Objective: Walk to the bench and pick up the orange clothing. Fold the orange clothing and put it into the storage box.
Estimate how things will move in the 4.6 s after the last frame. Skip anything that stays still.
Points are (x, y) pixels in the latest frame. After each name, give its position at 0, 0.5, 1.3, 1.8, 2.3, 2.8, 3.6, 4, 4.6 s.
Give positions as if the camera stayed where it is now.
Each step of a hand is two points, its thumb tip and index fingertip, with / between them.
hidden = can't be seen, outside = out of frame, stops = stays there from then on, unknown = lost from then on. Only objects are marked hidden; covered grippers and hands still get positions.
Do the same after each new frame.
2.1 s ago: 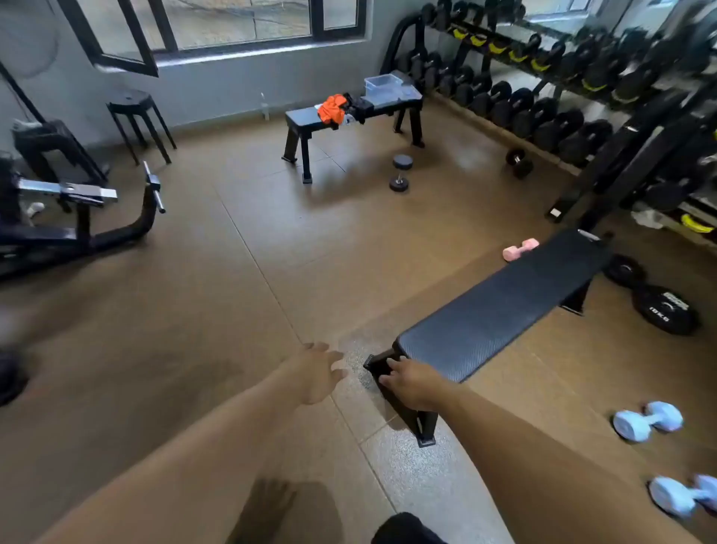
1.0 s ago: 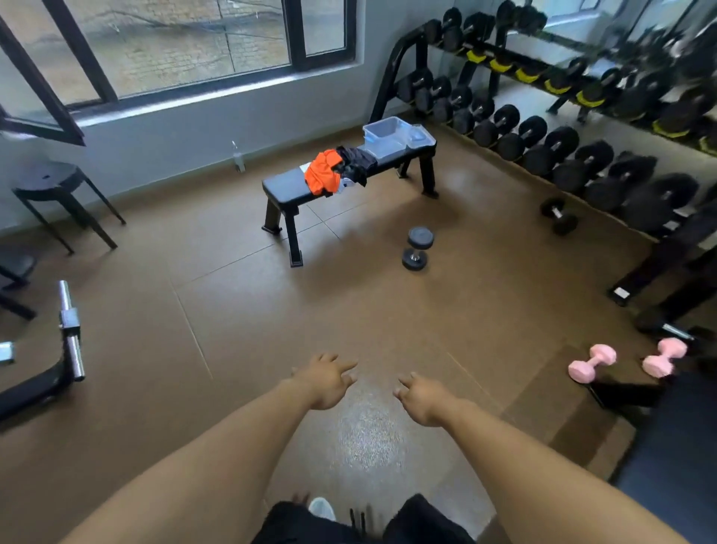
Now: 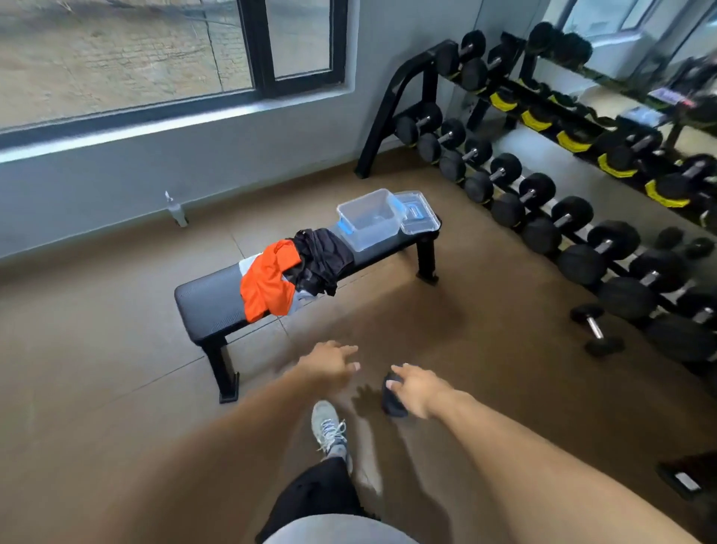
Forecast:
orange shirt: (269, 279) (269, 279) (269, 279) (267, 279) (289, 255) (315, 253) (318, 273) (321, 262) (319, 263)
left hand: (358, 365)/(356, 350) (340, 231)/(339, 230) (309, 260)/(297, 255) (283, 271)/(269, 268) (268, 247)/(266, 244) (281, 247)/(277, 243) (317, 264)/(302, 252) (305, 250)/(304, 247) (285, 249)/(287, 261)
right hand: (390, 379)/(392, 364) (367, 226)/(369, 225) (317, 254)/(309, 248) (299, 266)/(292, 257) (309, 228)/(306, 229) (324, 195)/(321, 194) (314, 254)/(307, 253) (316, 232)/(322, 234) (321, 238)/(315, 238)

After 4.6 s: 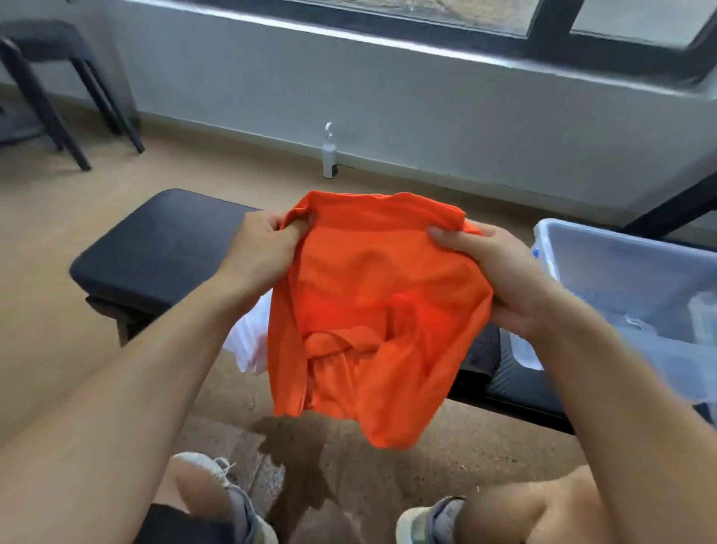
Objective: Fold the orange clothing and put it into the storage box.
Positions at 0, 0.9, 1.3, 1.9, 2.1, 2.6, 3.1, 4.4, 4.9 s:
orange shirt: (372, 308) (376, 286) (370, 303) (348, 275) (354, 278) (371, 303) (374, 266) (362, 294) (360, 287)
left hand: (312, 209)/(304, 245) (296, 240)/(306, 232) (347, 223)/(331, 181) (195, 142)/(213, 172) (240, 145)/(251, 175) (362, 233)/(369, 223) (308, 185)/(299, 203) (365, 236)/(352, 218) (338, 199)/(348, 212)
right hand: (426, 240)/(411, 231) (496, 165)/(508, 172) (398, 207)/(406, 204) (451, 241)/(440, 219) (455, 228)/(441, 209) (404, 240)/(399, 231) (466, 197)/(466, 180) (382, 262)/(369, 216) (408, 237)/(387, 221)

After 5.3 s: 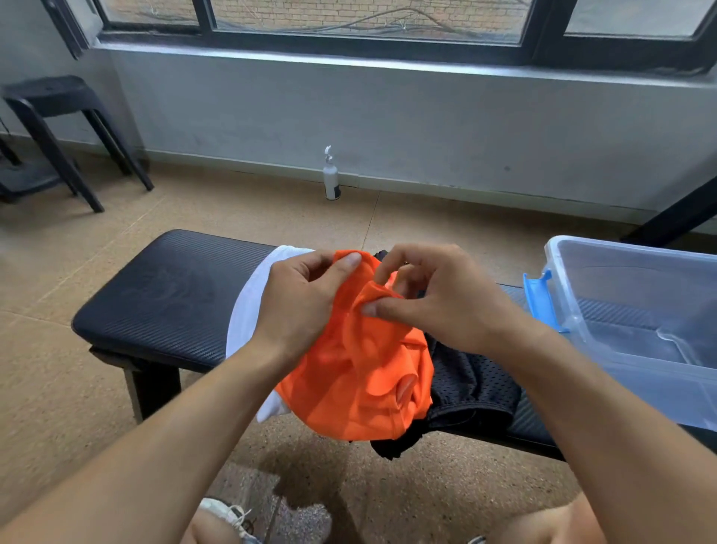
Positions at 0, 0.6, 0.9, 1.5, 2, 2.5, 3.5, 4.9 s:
orange shirt: (358, 353) (356, 345) (339, 337) (341, 308) (355, 292) (367, 318) (410, 303) (383, 327)
left hand: (353, 255)/(362, 267) (338, 249)/(339, 247) (270, 222)/(269, 222) (212, 205)/(217, 206) (228, 143)/(230, 144) (243, 185)/(245, 170) (349, 228)/(354, 228) (363, 281)/(342, 221)
right hand: (360, 310)/(378, 290) (362, 330)/(377, 270) (373, 339)/(409, 314) (445, 201)/(459, 203) (556, 90)/(592, 160) (562, 252)/(558, 206) (479, 166)/(496, 169) (400, 269)/(386, 238)

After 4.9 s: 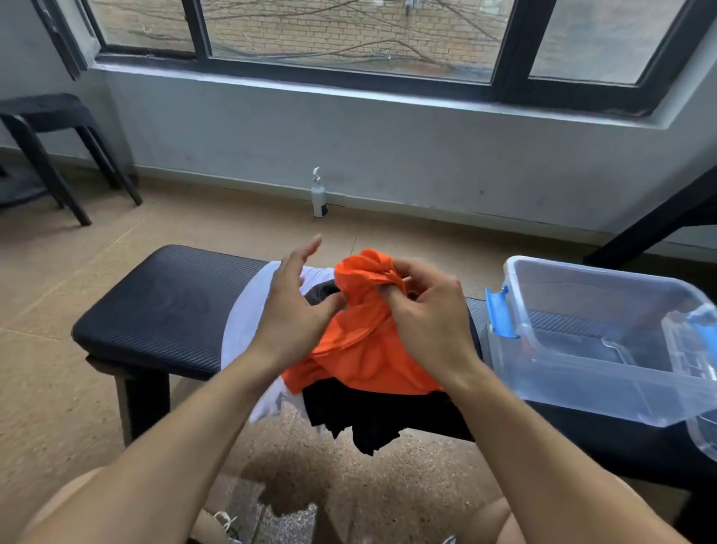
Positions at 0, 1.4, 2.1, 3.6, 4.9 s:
orange shirt: (364, 331) (365, 289) (367, 182) (357, 362) (362, 362)
left hand: (348, 292)/(330, 242) (318, 106)/(339, 116) outside (340, 357)/(333, 292) (391, 399)/(389, 395)
right hand: (378, 282)/(367, 257) (438, 138)/(432, 122) (437, 40)/(424, 23) (357, 330)/(360, 326) (381, 310)/(388, 304)

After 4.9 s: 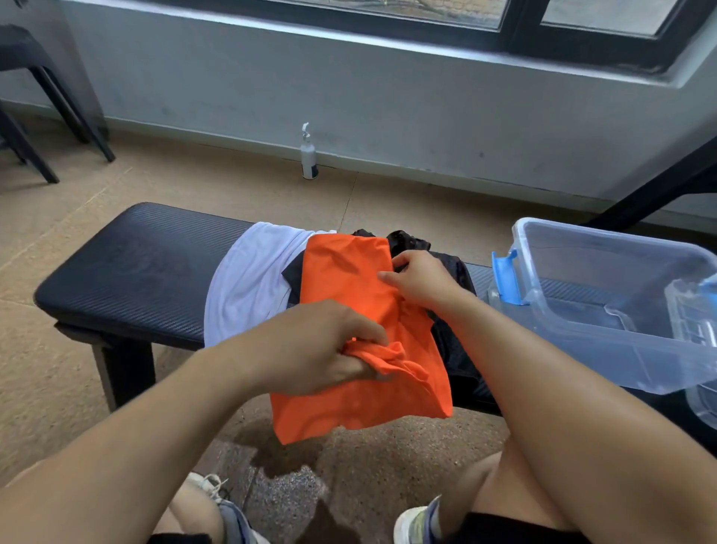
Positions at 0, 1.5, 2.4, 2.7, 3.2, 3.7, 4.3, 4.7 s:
orange shirt: (358, 331) (368, 345) (371, 339) (372, 336) (366, 298) (367, 304) (366, 314) (366, 332)
left hand: (392, 372)/(389, 367) (382, 396)/(373, 380) (375, 314)/(378, 314) (394, 304)/(396, 291) (322, 236)/(321, 215) (336, 255)/(322, 238) (337, 273)/(346, 241) (329, 329)/(353, 309)
right hand: (378, 276)/(386, 269) (419, 394)/(399, 394) (415, 332)/(408, 303) (382, 310)/(388, 303) (391, 244)/(394, 243) (375, 258)/(394, 236) (380, 282)/(388, 259) (392, 330)/(384, 309)

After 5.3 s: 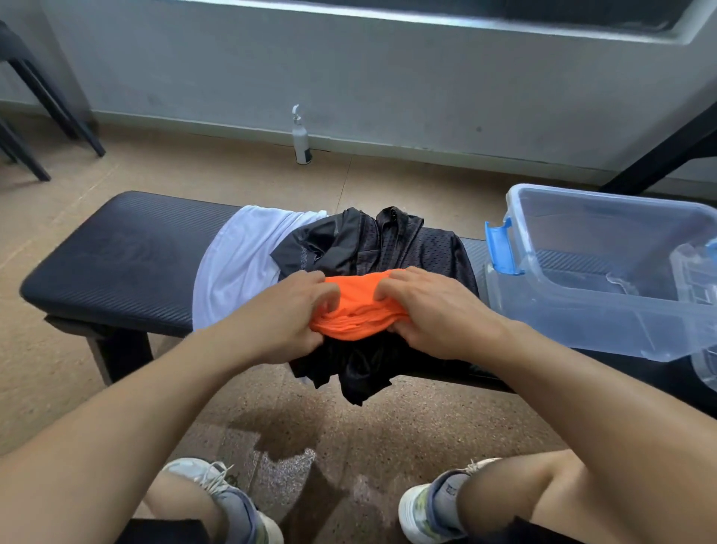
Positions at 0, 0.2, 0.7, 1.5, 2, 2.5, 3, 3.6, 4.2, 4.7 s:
orange shirt: (358, 305) (359, 285) (365, 318) (397, 293) (414, 259) (572, 202) (424, 244) (414, 269) (589, 168) (542, 282)
left hand: (312, 330)/(329, 315) (327, 281)/(321, 268) (347, 265)/(348, 261) (391, 277)/(371, 231) (419, 279)/(400, 197) (545, 251)/(524, 164) (409, 214)/(362, 181) (415, 292)/(406, 235) (532, 224)/(496, 177) (566, 295)/(540, 178)
right hand: (392, 319)/(378, 300) (388, 280)/(381, 264) (372, 335)/(375, 299) (378, 278)/(398, 244) (401, 262)/(415, 203) (592, 168)/(622, 128) (423, 282)/(432, 195) (408, 265)/(420, 228) (618, 160)/(656, 130) (541, 259)/(537, 263)

